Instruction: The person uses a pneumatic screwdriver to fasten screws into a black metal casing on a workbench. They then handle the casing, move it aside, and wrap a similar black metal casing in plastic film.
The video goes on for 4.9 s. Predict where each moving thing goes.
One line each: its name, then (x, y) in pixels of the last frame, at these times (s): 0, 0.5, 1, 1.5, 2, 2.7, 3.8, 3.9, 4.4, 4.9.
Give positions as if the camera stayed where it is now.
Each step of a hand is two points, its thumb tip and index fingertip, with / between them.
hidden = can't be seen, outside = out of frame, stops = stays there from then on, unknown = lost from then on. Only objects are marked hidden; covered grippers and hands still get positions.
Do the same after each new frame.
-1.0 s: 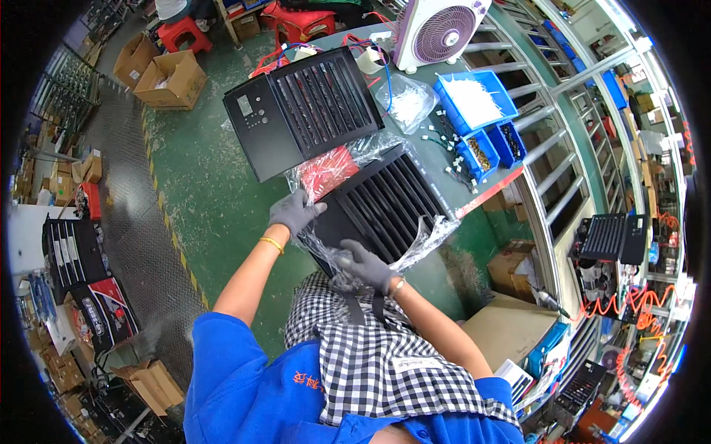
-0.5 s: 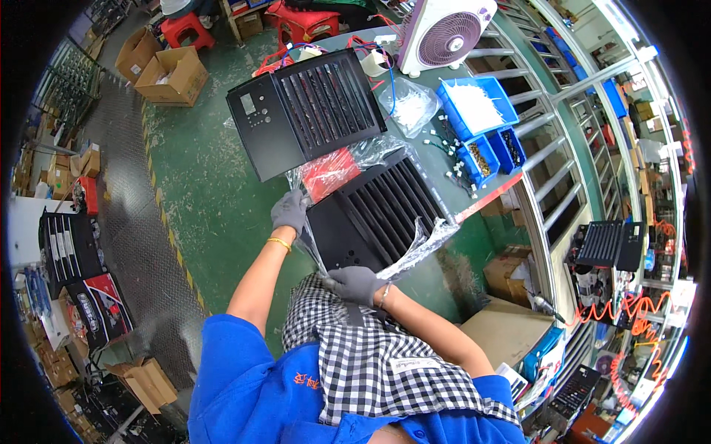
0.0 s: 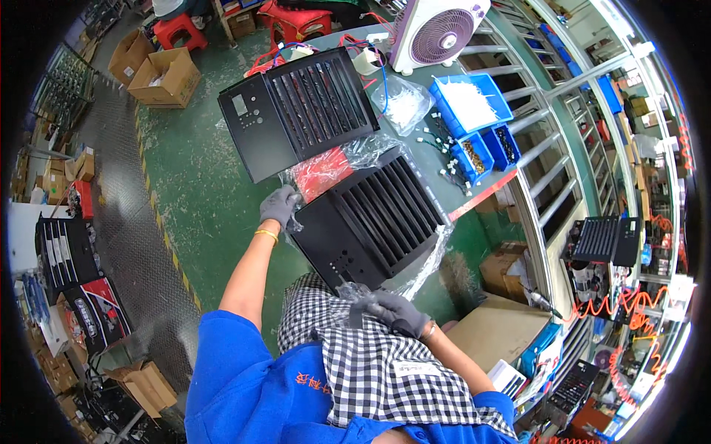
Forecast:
black louvered metal casing: (367, 222) (367, 222) (374, 221) (384, 218) (387, 214) (384, 214) (363, 223) (364, 222) (362, 224) (357, 225)
clear plastic film bag: (338, 164) (336, 168) (331, 165) (335, 162) (332, 160) (322, 162) (329, 166) stops
left hand: (297, 196)/(292, 195) (272, 225)/(277, 228) (321, 266)/(324, 270) (320, 261)/(322, 268) (312, 255)/(311, 267) (315, 270)/(324, 271) (330, 297)/(320, 296) (331, 298)/(322, 297) (336, 295)/(328, 292) (335, 291)/(328, 292)
right hand: (372, 306)/(363, 305) (390, 289)/(386, 289) (375, 291)/(380, 286) (356, 309)/(350, 308) (392, 287)/(390, 284) (416, 252)/(420, 252) (432, 263)/(438, 266) (420, 266)/(420, 272) (387, 257)/(374, 264) (369, 261)/(361, 271)

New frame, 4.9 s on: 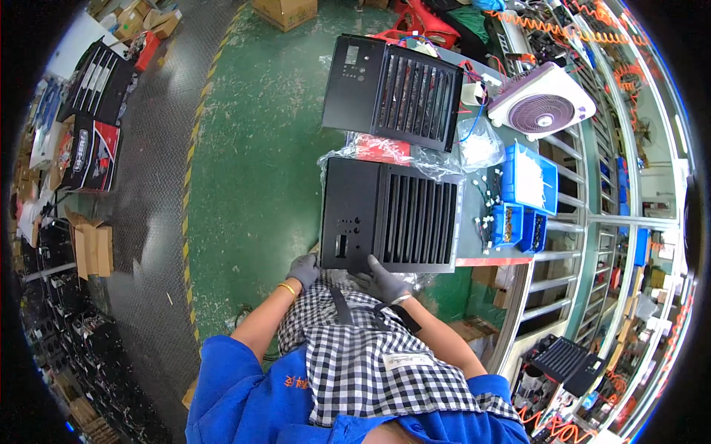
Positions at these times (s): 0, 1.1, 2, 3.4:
black louvered metal casing: (387, 218) (401, 223) (387, 213) (389, 208)
clear plastic film bag: (387, 154) (364, 153) (379, 148) (379, 148)
left hand: (321, 265)/(313, 262) (294, 225)/(299, 218) (290, 181)/(287, 174) (379, 218)/(388, 190)
right hand: (373, 256)/(357, 260) (390, 264)/(371, 267) (357, 249)/(340, 249) (394, 314)/(391, 318)

